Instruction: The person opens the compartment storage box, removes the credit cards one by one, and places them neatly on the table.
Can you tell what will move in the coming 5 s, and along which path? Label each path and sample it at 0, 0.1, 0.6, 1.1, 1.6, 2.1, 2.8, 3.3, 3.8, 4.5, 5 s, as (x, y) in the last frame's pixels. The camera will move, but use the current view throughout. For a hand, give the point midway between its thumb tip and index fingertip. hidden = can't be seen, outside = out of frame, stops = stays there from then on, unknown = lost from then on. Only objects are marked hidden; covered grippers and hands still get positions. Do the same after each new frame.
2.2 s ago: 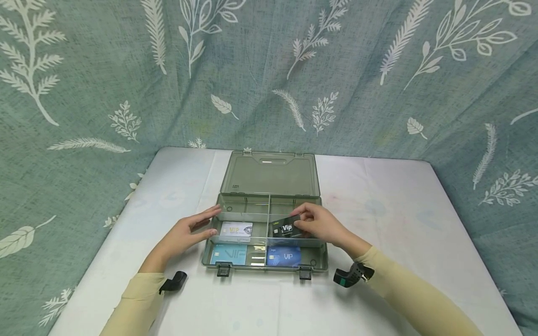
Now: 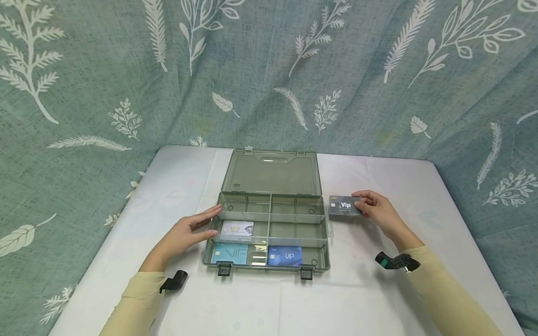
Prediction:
right hand: (343, 199) (343, 200) (340, 202) (339, 203) (339, 203) (341, 203) (339, 207) (325, 213) (309, 229) (295, 248) (290, 250)

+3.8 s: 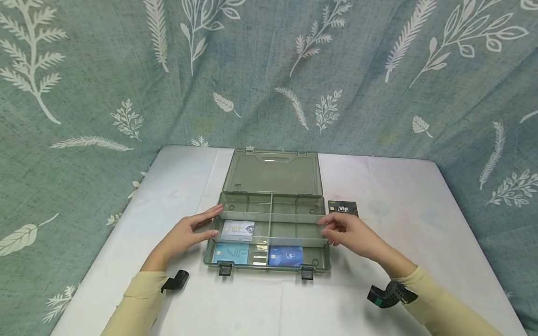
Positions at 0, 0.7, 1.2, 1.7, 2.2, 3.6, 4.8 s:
right hand: (310, 229) (296, 248) (291, 250) (292, 250) (294, 249) (280, 240) (269, 245)

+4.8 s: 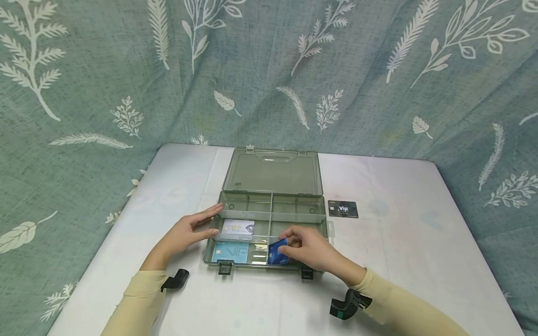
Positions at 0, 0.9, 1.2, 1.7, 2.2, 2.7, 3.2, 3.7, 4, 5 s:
dark blue VIP card: (279, 252) (289, 251) (298, 250) (311, 245) (331, 236) (350, 228) (355, 227) (349, 227) stops
right hand: (269, 244) (282, 243) (291, 241) (306, 235) (326, 227) (346, 219) (350, 217) (343, 221) stops

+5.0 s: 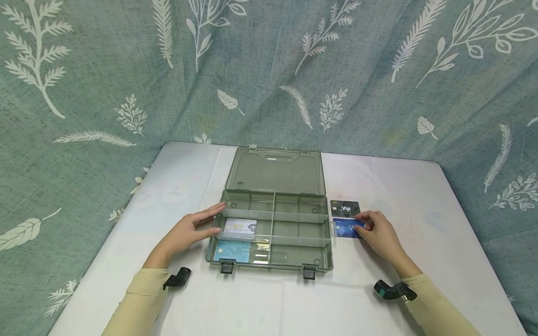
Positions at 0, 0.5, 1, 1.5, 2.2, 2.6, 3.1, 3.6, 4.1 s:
right hand: (345, 222) (345, 220) (336, 220) (320, 220) (289, 222) (270, 223) (251, 221) (241, 219) (233, 223)

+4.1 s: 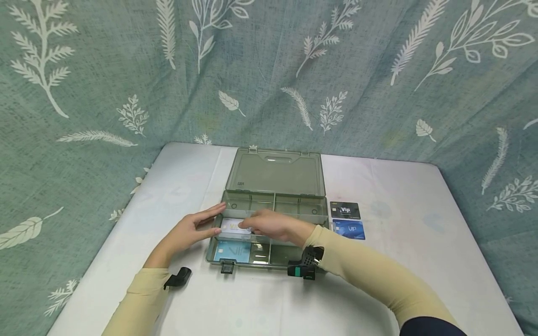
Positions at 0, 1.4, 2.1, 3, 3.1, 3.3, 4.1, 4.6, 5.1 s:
white patterned card: (236, 228) (233, 225) (229, 224) (229, 224) (228, 224) (230, 224) (237, 223) (249, 223) (262, 221)
right hand: (233, 223) (237, 215) (232, 212) (222, 216) (222, 216) (224, 217) (234, 215) (247, 216) (260, 215)

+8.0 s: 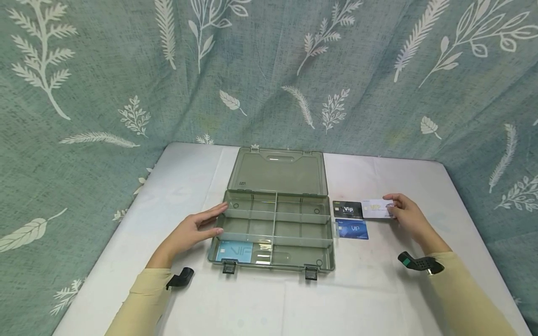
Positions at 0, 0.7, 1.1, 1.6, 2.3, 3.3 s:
right hand: (375, 201) (373, 204) (373, 206) (374, 205) (359, 206) (329, 218)

